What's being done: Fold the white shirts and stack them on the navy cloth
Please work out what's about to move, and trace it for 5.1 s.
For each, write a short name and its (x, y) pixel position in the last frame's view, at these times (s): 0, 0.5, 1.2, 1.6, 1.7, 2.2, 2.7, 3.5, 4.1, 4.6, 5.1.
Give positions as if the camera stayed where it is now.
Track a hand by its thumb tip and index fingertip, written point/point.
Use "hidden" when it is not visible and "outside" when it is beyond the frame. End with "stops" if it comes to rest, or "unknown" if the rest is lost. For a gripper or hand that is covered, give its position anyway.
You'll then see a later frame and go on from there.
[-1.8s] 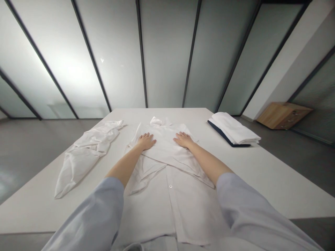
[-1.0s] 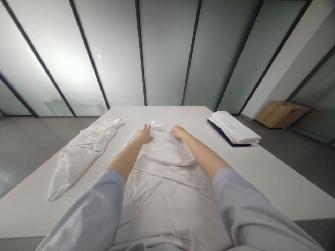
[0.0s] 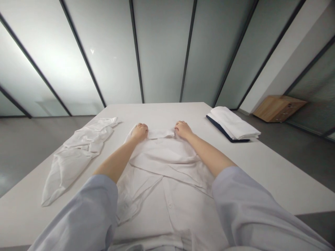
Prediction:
white shirt: (164, 178) (164, 179) (166, 177) (166, 177) (166, 176) (164, 166) (163, 146) (162, 135) stops
left hand: (147, 132)/(150, 132) (156, 138)/(154, 130) (161, 145)/(156, 139) (161, 145)/(156, 138) (161, 144)/(156, 137) (160, 137)/(156, 132) (160, 137)/(155, 133) (158, 138)/(153, 133) (151, 144)/(150, 141) (150, 145)/(149, 142) (155, 147)/(151, 144)
right hand: (176, 129)/(174, 129) (164, 139)/(166, 132) (180, 129)/(177, 124) (179, 129)/(177, 130) (177, 129)/(176, 129) (161, 142)/(165, 135) (161, 135)/(164, 132) (169, 136)/(168, 131) (179, 144)/(178, 141) stops

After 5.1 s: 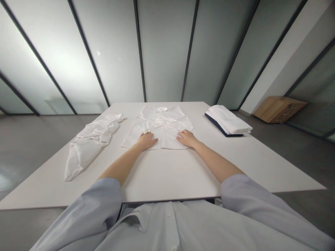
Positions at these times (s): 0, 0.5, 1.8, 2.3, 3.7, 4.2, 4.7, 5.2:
white shirt: (164, 128) (164, 128) (164, 124) (165, 127) (165, 132) (165, 134) (160, 135) (162, 134)
left hand: (156, 139)/(154, 137) (156, 140)/(158, 139) (140, 137)/(144, 133) (140, 132)/(143, 132) (142, 115)/(143, 113) (149, 119)/(148, 116) (146, 129)/(140, 126) (160, 135)/(154, 132)
right hand: (177, 138)/(177, 135) (176, 140)/(173, 140) (190, 135)/(183, 131) (195, 133)/(191, 135) (190, 113)/(189, 115) (182, 118)/(183, 115) unknown

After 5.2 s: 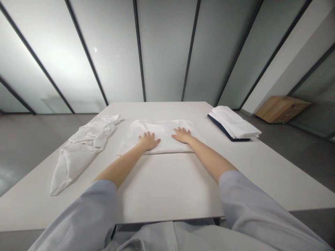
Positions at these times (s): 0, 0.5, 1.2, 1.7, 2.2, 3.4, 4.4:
white shirt: (162, 137) (163, 133) (162, 133) (156, 127) (162, 141) (163, 145) (162, 141)
left hand: (160, 139)/(154, 134) (159, 137)/(159, 134) (146, 142)/(145, 134) (165, 140)/(157, 136) (153, 131)/(151, 128) (147, 130)/(141, 123) (147, 133)/(146, 130)
right hand: (172, 135)/(174, 130) (161, 136)/(162, 134) (182, 136)/(185, 132) (166, 131)/(168, 130) (175, 134)/(181, 129) (182, 132)/(181, 126) (181, 132)/(179, 129)

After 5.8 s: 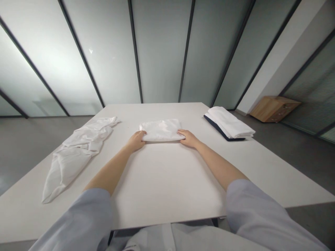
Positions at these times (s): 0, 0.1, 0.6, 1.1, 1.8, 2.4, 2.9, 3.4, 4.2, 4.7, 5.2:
white shirt: (161, 131) (162, 130) (161, 131) (162, 135) (160, 131) (159, 133) (161, 135) (161, 137) (159, 139) (159, 139) (193, 133)
left hand: (143, 142)/(147, 134) (142, 141)/(146, 134) (143, 131)/(142, 132) unknown
right hand: (181, 141)/(175, 133) (180, 140)/(175, 135) (178, 138)/(176, 135) (179, 140)/(176, 136) (181, 132)/(181, 133) (181, 133)/(176, 128) (170, 133)/(169, 128) (165, 135)/(167, 133) (163, 139)/(169, 137) (164, 140)/(166, 137) (196, 133)/(200, 133)

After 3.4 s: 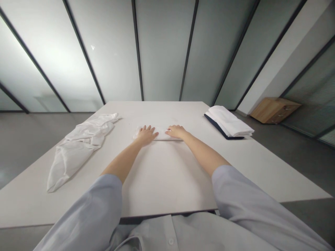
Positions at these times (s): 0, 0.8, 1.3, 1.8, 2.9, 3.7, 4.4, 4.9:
white shirt: (161, 133) (160, 136) (159, 136) (193, 131) hidden (234, 116) stops
left hand: (157, 133)/(155, 129) (140, 127)/(137, 123) (138, 126)/(135, 123) (140, 127)/(136, 124) (140, 129)/(136, 125) (147, 136)/(147, 133) (148, 135)/(147, 132) (134, 132)/(132, 128)
right hand: (165, 132)/(168, 130) (164, 136)/(169, 135) (164, 137)/(166, 134) (196, 131)/(200, 131) unknown

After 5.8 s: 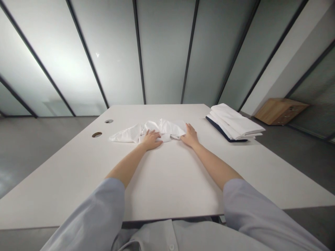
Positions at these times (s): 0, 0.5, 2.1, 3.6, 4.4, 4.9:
white shirt: (149, 131) (156, 131) (165, 138) (164, 143) stops
left hand: (161, 141)/(160, 138) (161, 144)/(162, 130) (157, 133)/(154, 133) (139, 134)/(136, 127) (121, 130)/(124, 130) (151, 133)/(150, 127)
right hand: (181, 136)/(183, 127) (173, 142)/(169, 144) (172, 143)/(171, 145) (181, 133)/(181, 136) (172, 137)/(168, 135) (172, 140)/(173, 142)

